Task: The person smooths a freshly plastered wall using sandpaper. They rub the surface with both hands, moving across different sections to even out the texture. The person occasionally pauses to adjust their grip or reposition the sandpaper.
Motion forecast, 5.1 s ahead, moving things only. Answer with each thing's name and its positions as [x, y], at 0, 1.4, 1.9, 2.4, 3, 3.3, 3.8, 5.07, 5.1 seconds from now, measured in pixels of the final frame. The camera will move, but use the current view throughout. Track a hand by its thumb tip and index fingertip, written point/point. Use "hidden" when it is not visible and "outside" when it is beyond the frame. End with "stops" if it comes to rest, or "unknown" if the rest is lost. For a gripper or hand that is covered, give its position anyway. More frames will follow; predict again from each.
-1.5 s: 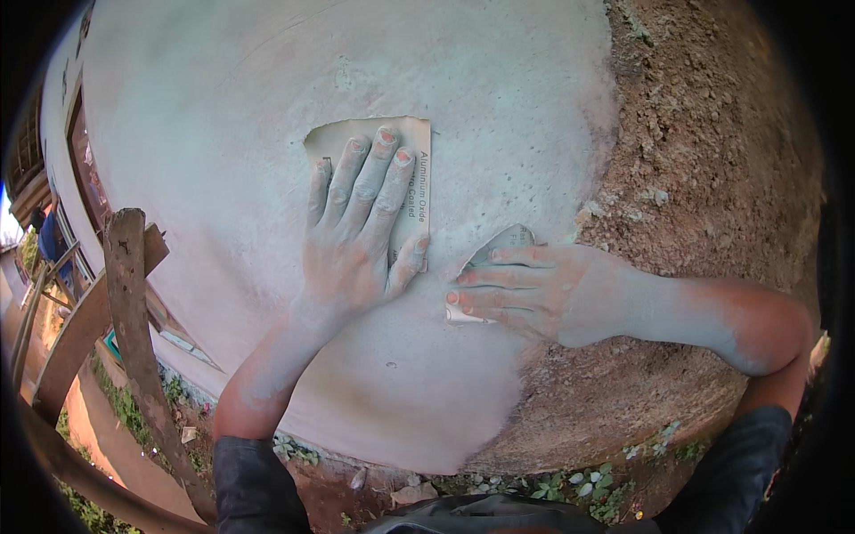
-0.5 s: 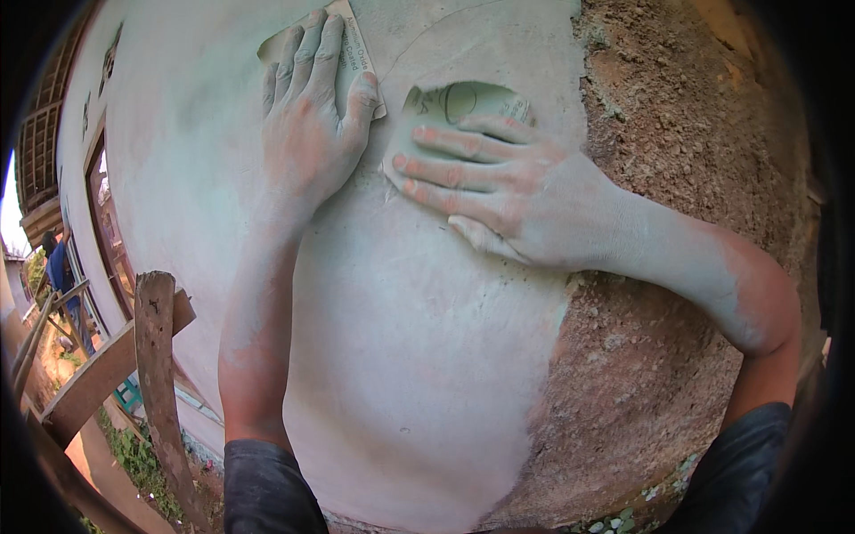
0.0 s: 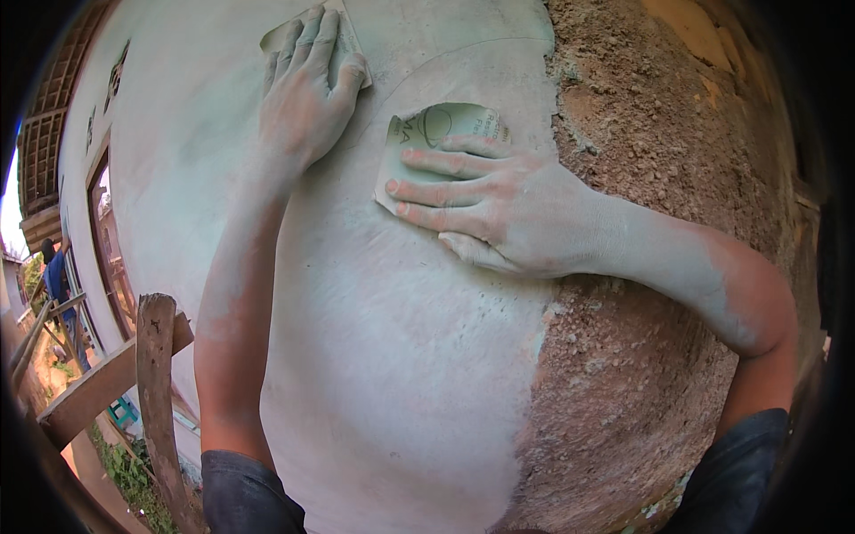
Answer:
cream sandpaper sheet with printed text: [315, 48] hidden hidden [317, 284] [419, 390] [396, 275] [405, 219] [409, 325] [409, 327]
crumpled green-dusted sandpaper: [438, 158] [469, 240] [471, 269] [457, 230] [500, 373] [504, 154] hidden [559, 171] [555, 129]
right hand: [446, 183]/[404, 149] [510, 312]/[477, 284] [501, 341]/[458, 334] [495, 308]/[451, 283] [508, 397]/[474, 378] [531, 208]/[509, 160] [527, 140]/[513, 85] [523, 248]/[527, 190] [524, 195]/[527, 134]

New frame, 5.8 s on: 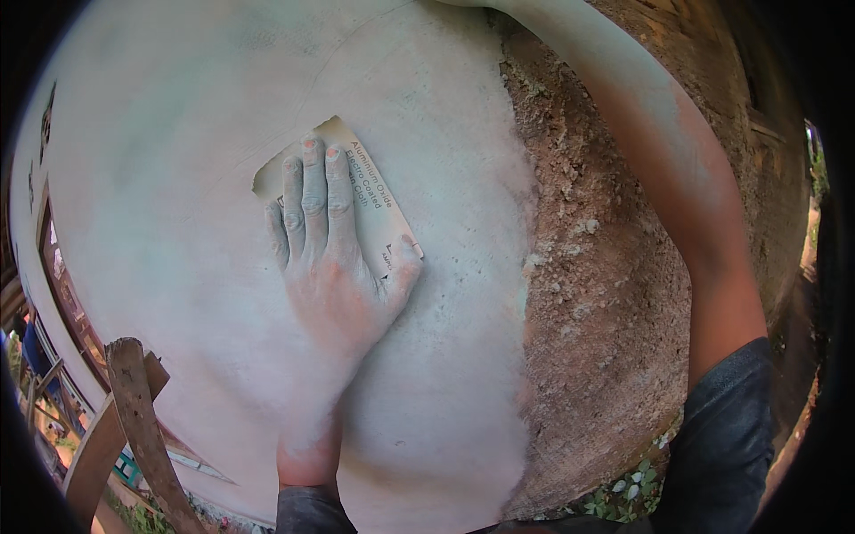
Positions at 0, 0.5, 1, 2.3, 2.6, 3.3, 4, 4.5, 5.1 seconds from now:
cream sandpaper sheet with printed text: [338, 198] [237, 35] outside hidden hidden hidden [212, 42] [215, 48] [310, 338]
crumpled green-dusted sandpaper: hidden hidden hidden hidden [312, 100] [345, 163] hidden hidden [480, 283]
left hand: [404, 244]/[343, 159] [282, 50]/[230, 8] [291, 1]/outside unknown

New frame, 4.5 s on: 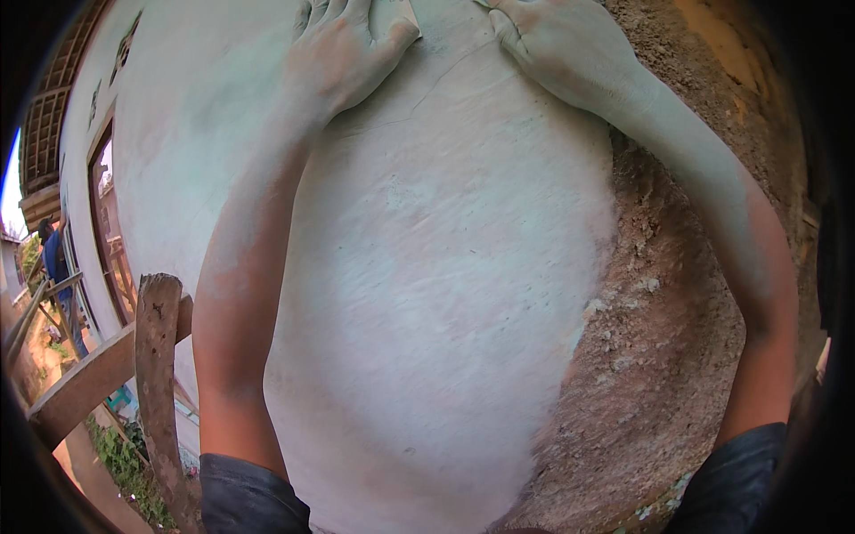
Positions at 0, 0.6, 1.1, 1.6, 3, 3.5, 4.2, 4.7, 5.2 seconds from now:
cream sandpaper sheet with printed text: [374, 13] [399, 321] [425, 472] [438, 500] [399, 459] [398, 452] stops
crumpled green-dusted sandpaper: hidden [582, 313] [498, 481] [499, 496] [502, 495] [498, 502] [518, 465] [531, 458] [531, 448]
left hand: [396, 33]/outside [433, 380]/[413, 327] [442, 482]/[427, 459] [455, 505]/[442, 487] [433, 479]/[408, 452] [437, 475]/[407, 445] stops
right hand: [510, 28]/outside [566, 368]/[555, 325] [477, 501]/[489, 473] [469, 510]/[495, 484] [462, 504]/[498, 484] [463, 510]/[491, 491] [483, 475]/[505, 454] [493, 466]/[524, 445] [498, 453]/[515, 431]

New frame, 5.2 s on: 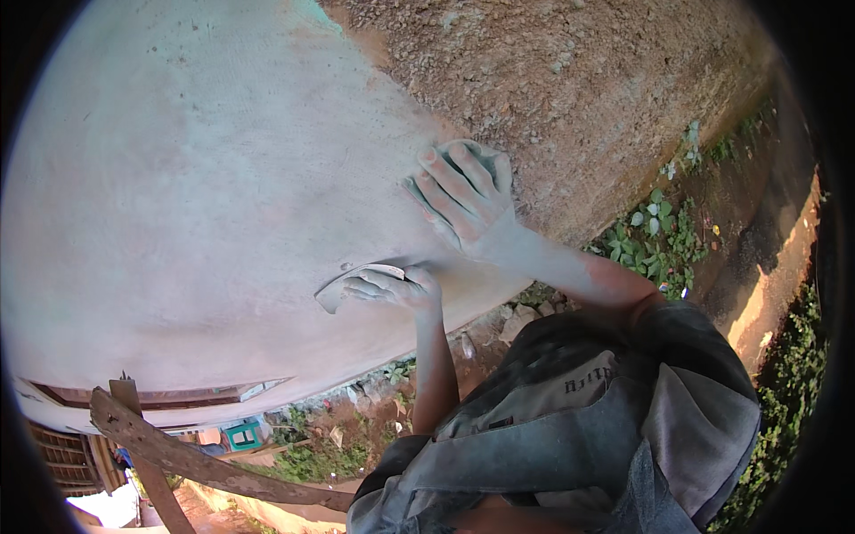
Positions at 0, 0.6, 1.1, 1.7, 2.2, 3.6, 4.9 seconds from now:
cream sandpaper sheet with printed text: [358, 280] [357, 283] [359, 280] [388, 276] [429, 268] [426, 240] [407, 235]
crumpled green-dusted sandpaper: [461, 178] [382, 82] [330, 40] [460, 215] [486, 234] [499, 202] [507, 177]
left hand: [409, 265]/[357, 269] [402, 267]/[354, 272] [406, 265]/[355, 269] [430, 267]/[388, 258] [457, 267]/[429, 253] [451, 244]/[436, 232] [444, 234]/[419, 220]
right hand: [430, 209]/[423, 174] [366, 142]/[335, 103] [328, 101]/[291, 36] [446, 250]/[438, 223] [471, 269]/[466, 236] [484, 237]/[485, 193] [470, 223]/[487, 177]

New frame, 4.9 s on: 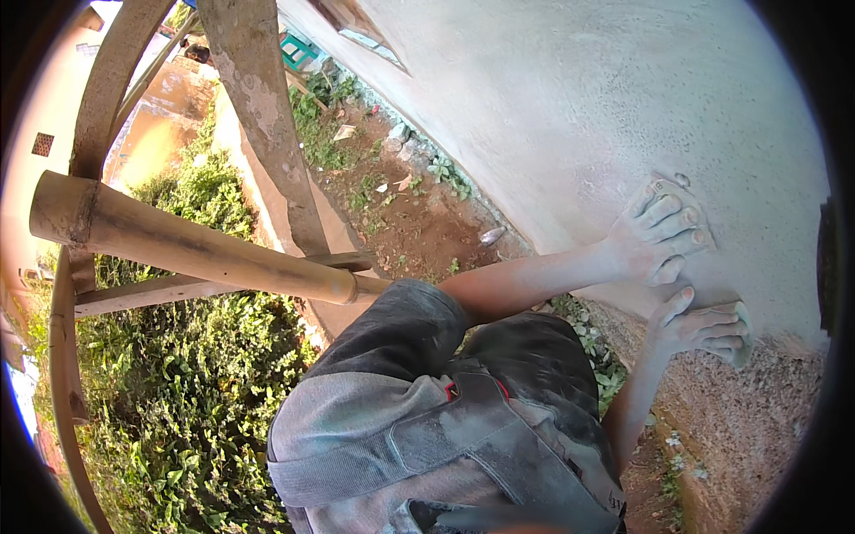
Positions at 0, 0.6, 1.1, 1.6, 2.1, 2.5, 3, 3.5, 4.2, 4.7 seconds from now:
cream sandpaper sheet with printed text: [671, 214] [646, 168] [647, 102] [615, 83] [644, 78] [597, 181] [602, 178] [622, 191] [619, 83] [570, 78]
crumpled green-dusted sandpaper: [728, 334] [735, 320] [764, 321] [774, 333] [812, 316] [664, 283] [668, 298] [674, 291] [789, 366] [771, 372]
left hand: [675, 257]/[690, 232] [661, 222]/[672, 174] [671, 183]/[673, 113] [649, 158]/[626, 73] [669, 158]/[649, 67] [610, 208]/[610, 168] [611, 201]/[610, 153] [633, 220]/[629, 168] [653, 134]/[615, 48] [609, 120]/[562, 50]
right hand: [683, 283]/[730, 314] [683, 269]/[726, 285] [714, 285]/[750, 285] [724, 284]/[767, 304] [740, 244]/[801, 279] [630, 266]/[665, 261] [638, 273]/[676, 270] [638, 266]/[678, 270] [754, 294]/[795, 352] [739, 298]/[779, 359]

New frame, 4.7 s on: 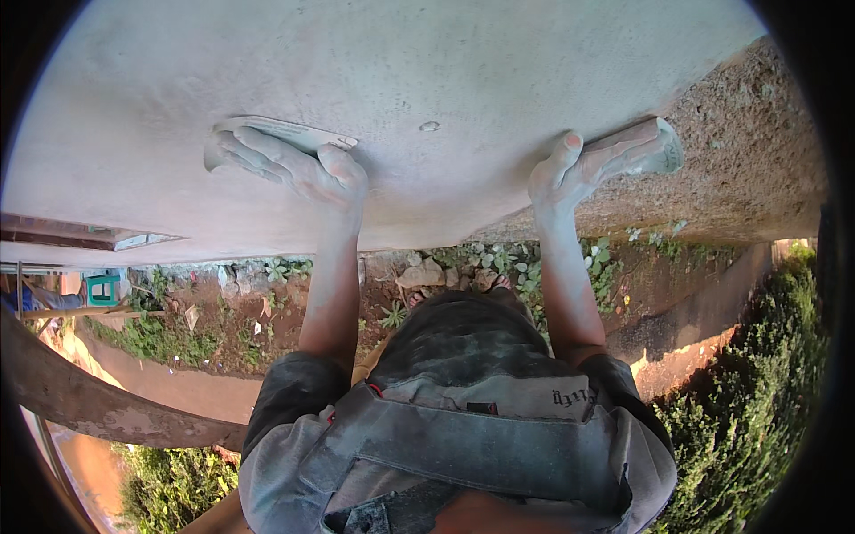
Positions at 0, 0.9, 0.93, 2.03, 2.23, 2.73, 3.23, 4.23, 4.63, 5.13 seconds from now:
cream sandpaper sheet with printed text: [277, 140] [366, 180] [356, 174] [341, 145] [365, 150] [349, 142] [352, 147] [434, 155] [422, 145] [374, 126]
crumpled green-dusted sandpaper: [648, 148] [551, 190] [559, 186] [554, 130] [531, 177] [528, 166] [535, 177] [499, 171] [516, 134] [508, 119]
left hand: [334, 136]/[251, 125] [405, 179]/[335, 176] [397, 172]/[323, 169] [373, 136]/[276, 150] [388, 145]/[297, 144] [372, 139]/[276, 127] [388, 141]/[297, 130] [443, 78]/[323, 40] [428, 67]/[304, 32] [407, 131]/[326, 111]
right hand: [564, 137]/[645, 131] [491, 182]/[532, 158] [496, 180]/[537, 158] [492, 149]/[517, 128] [493, 180]/[513, 165] [495, 171]/[515, 157] [506, 182]/[512, 164] [467, 186]/[482, 147] [478, 166]/[500, 118] [453, 150]/[506, 105]

